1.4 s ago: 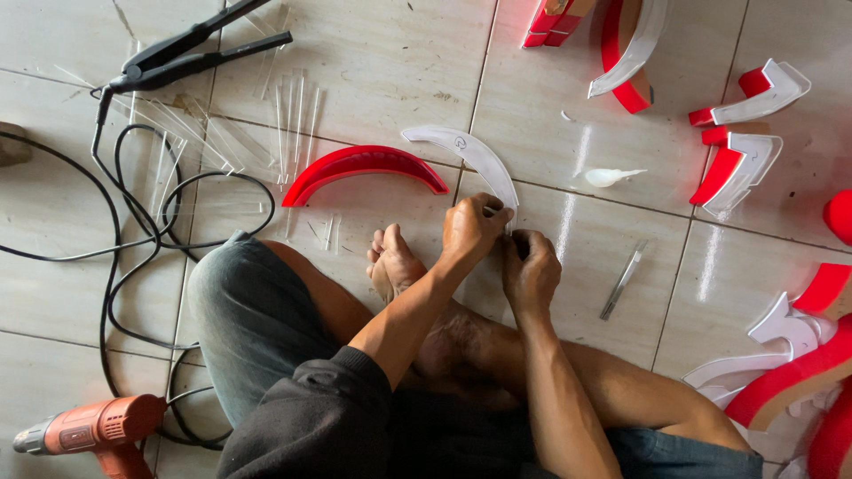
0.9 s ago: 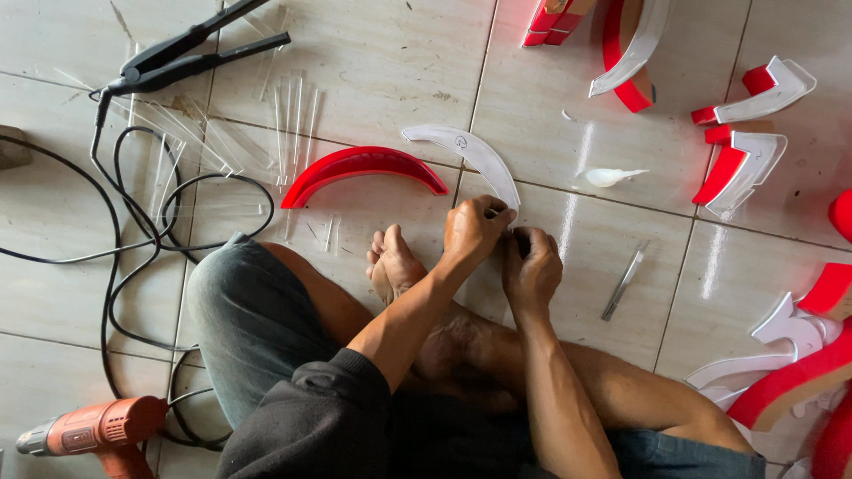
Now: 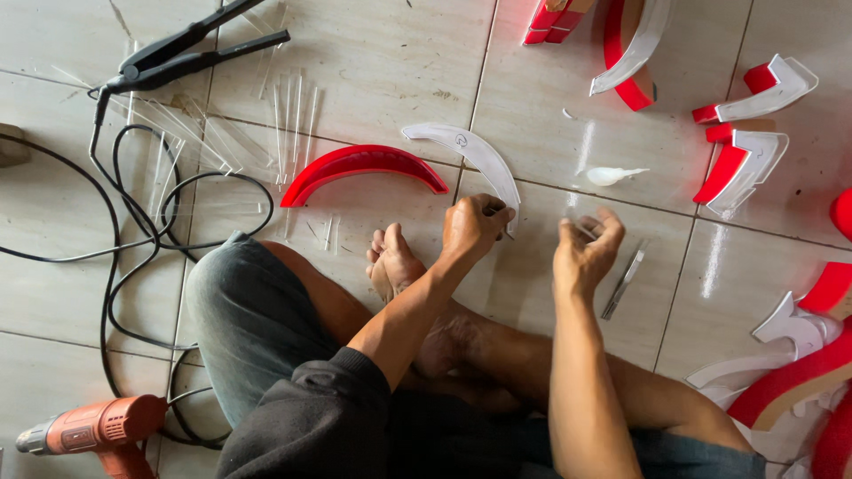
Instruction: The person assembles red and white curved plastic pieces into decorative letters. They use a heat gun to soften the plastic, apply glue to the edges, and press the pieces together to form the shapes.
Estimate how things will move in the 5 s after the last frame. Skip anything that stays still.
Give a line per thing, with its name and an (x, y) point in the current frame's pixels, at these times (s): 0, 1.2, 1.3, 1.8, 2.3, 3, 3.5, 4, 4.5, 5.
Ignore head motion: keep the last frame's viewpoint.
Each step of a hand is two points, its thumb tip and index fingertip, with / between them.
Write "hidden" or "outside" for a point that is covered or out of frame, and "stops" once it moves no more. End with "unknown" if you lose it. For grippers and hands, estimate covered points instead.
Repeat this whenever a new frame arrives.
small white glue bottle: (607, 176) (555, 260) (552, 261) (549, 264) (548, 265) (543, 237) (543, 233) (551, 235) (589, 212) (587, 213)
left hand: (510, 215)/(505, 210) (516, 216)/(509, 211) (517, 215)/(509, 211) (517, 215)/(507, 212) (517, 213)/(507, 212) (513, 213)/(503, 210) (511, 213)/(498, 195) (509, 215)/(503, 187) stops
right hand: (560, 223)/(589, 213) (555, 277)/(551, 255) (551, 278)/(545, 258) (549, 276)/(540, 260) (551, 280)/(541, 266) (545, 254)/(538, 235) (547, 249)/(538, 231) (553, 250)/(545, 230) (578, 229)/(597, 204) (508, 230)/(515, 226)

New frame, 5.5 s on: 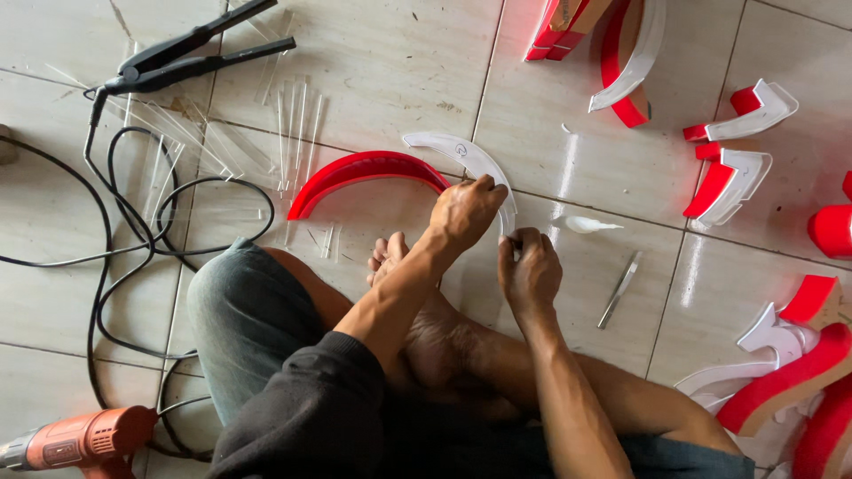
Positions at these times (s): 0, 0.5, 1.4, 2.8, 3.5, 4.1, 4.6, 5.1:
white curved plastic piece: (474, 158) (478, 159) (478, 159) (483, 160) (487, 283) (483, 171) (477, 203) (477, 203)
red curved piece with brown backing: (366, 166) (366, 166) (366, 166) (366, 166) (366, 166) (389, 159) (457, 158) (503, 221)
left hand: (490, 202)/(498, 198) (489, 199)/(492, 206) (488, 202)/(489, 209) (483, 194)/(492, 195) outside/(447, 450) (365, 199)/(364, 137) (394, 166)/(412, 132) (477, 201)/(509, 186)
right hand: (505, 242)/(515, 241) (507, 242)/(513, 245) (506, 242)/(512, 245) (501, 247)/(520, 243) (496, 322)/(507, 322) (500, 224)/(525, 184) (511, 207)/(523, 172) (569, 275)/(538, 225)

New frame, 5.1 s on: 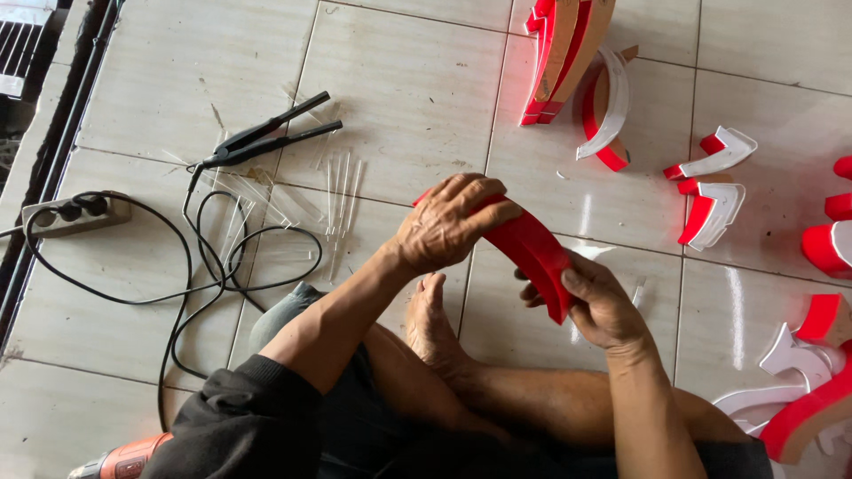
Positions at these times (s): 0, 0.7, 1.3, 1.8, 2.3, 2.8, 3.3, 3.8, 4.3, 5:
white curved plastic piece: (492, 229) (492, 229) (479, 231) (478, 232) (477, 235) (476, 236) (486, 243) (497, 250) (508, 257) (508, 256)
red curved piece with brown backing: (513, 233) (579, 188) (482, 217) (482, 220) (481, 223) (478, 225) (477, 227) (485, 227) stops
left hand: (491, 217)/(513, 202) (519, 240)/(518, 224) (430, 226)/(445, 211) (429, 228)/(435, 229) (422, 232)/(430, 234) (420, 234)/(428, 235) (418, 236)/(424, 237) (432, 241)/(428, 238) (431, 230)/(428, 238) (431, 231)/(427, 238)
right hand: (568, 269)/(542, 237) (551, 255)/(555, 203) (507, 245)/(520, 215) (507, 243)/(514, 211) (504, 246)/(509, 210) (502, 248)/(507, 210) (505, 252)/(506, 210) (510, 258)/(513, 225) (507, 250)/(513, 235) (506, 252)/(511, 231)

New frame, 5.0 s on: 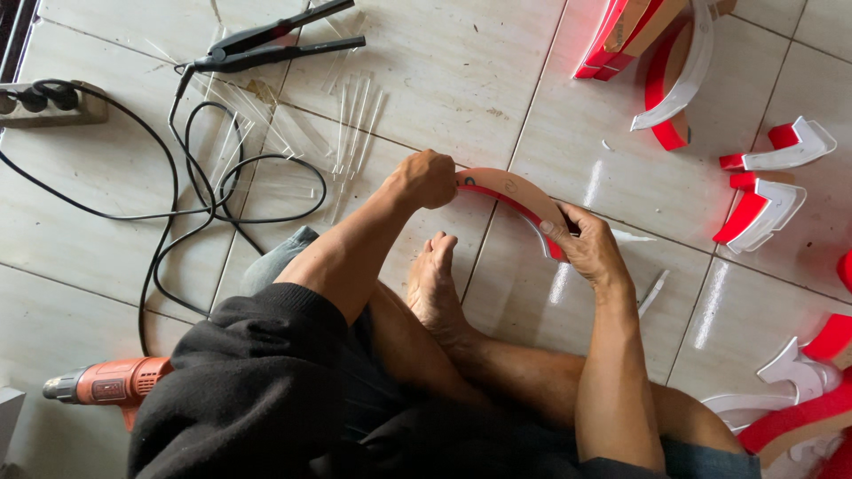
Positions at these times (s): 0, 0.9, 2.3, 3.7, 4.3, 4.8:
white curved plastic piece: (531, 225) (530, 226) (533, 227) (524, 217) (517, 205) (517, 207)
right hand: (534, 222)/(543, 198) (538, 226)/(547, 214) (552, 228)/(554, 232) (553, 237)/(552, 240) (549, 255)/(551, 250) (557, 251)/(557, 245)

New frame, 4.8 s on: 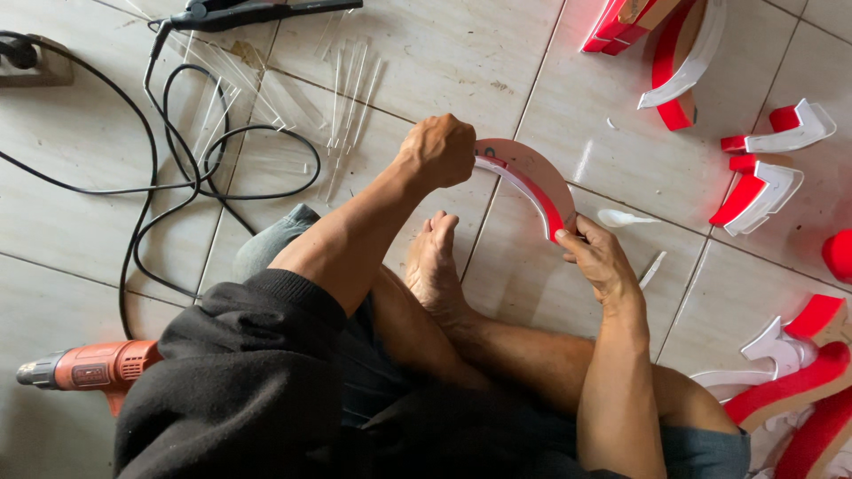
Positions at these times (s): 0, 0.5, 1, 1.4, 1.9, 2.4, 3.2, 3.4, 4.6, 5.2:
white curved plastic piece: (520, 186) (525, 187) (520, 188) (525, 192) (526, 198) (535, 205) (539, 202) (529, 187) (515, 170) (508, 170)
red curved piece with brown backing: (531, 168) (535, 167) (528, 172) (526, 170) (524, 171) (523, 170) (527, 165) (528, 160) (476, 45) (461, 46)
left hand: (458, 156)/(450, 166) (464, 157)/(455, 164) (459, 153)/(448, 165) (461, 151)/(451, 156) (456, 155)/(449, 160) (451, 155)/(445, 162) (452, 152)/(448, 148) (461, 145)/(453, 142) (446, 114)/(439, 71) (478, 149)/(482, 123)
right hand: (559, 233)/(559, 227) (561, 227)/(560, 219) (559, 230)/(560, 229) (560, 227)/(559, 227) (557, 228)/(557, 228) (560, 226)/(560, 221) (571, 215)/(575, 191) (580, 211)/(582, 188) (544, 203)/(556, 177) (541, 203)/(549, 180)

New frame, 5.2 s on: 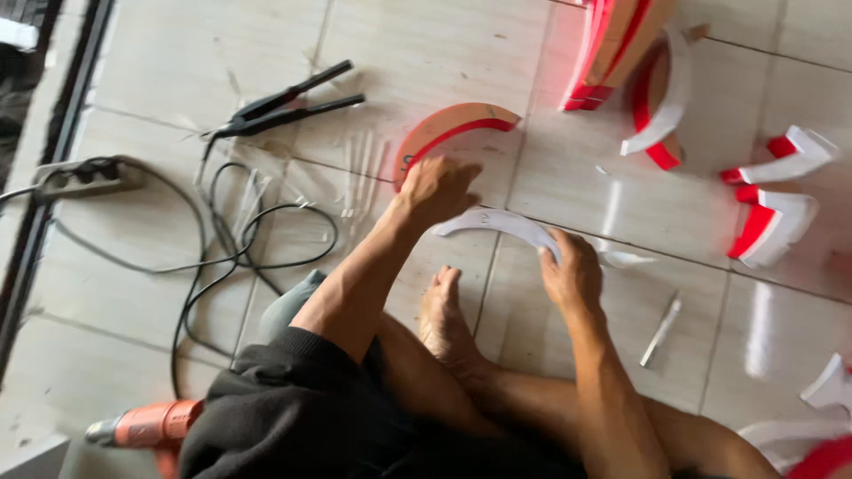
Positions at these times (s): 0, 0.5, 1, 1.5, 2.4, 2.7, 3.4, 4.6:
white curved plastic piece: (506, 222) (520, 205) stops
short clear plastic strip: hidden (376, 262) (368, 252) (281, 230) (241, 280) hidden hidden hidden
left hand: (468, 208)/(470, 185) (316, 249)/(317, 232) (371, 268)/(366, 258) (289, 242)/(288, 249) (259, 284)/(256, 286) (271, 279)/(267, 279) (340, 271)/(346, 287) (517, 336)/(505, 324)
right hand: (540, 251)/(545, 228) (527, 252)/(552, 222) (399, 314)/(402, 276) (413, 308)/(415, 275) (495, 336)/(495, 285) (599, 311)/(609, 274) (464, 358)/(467, 288) (522, 318)/(521, 293)

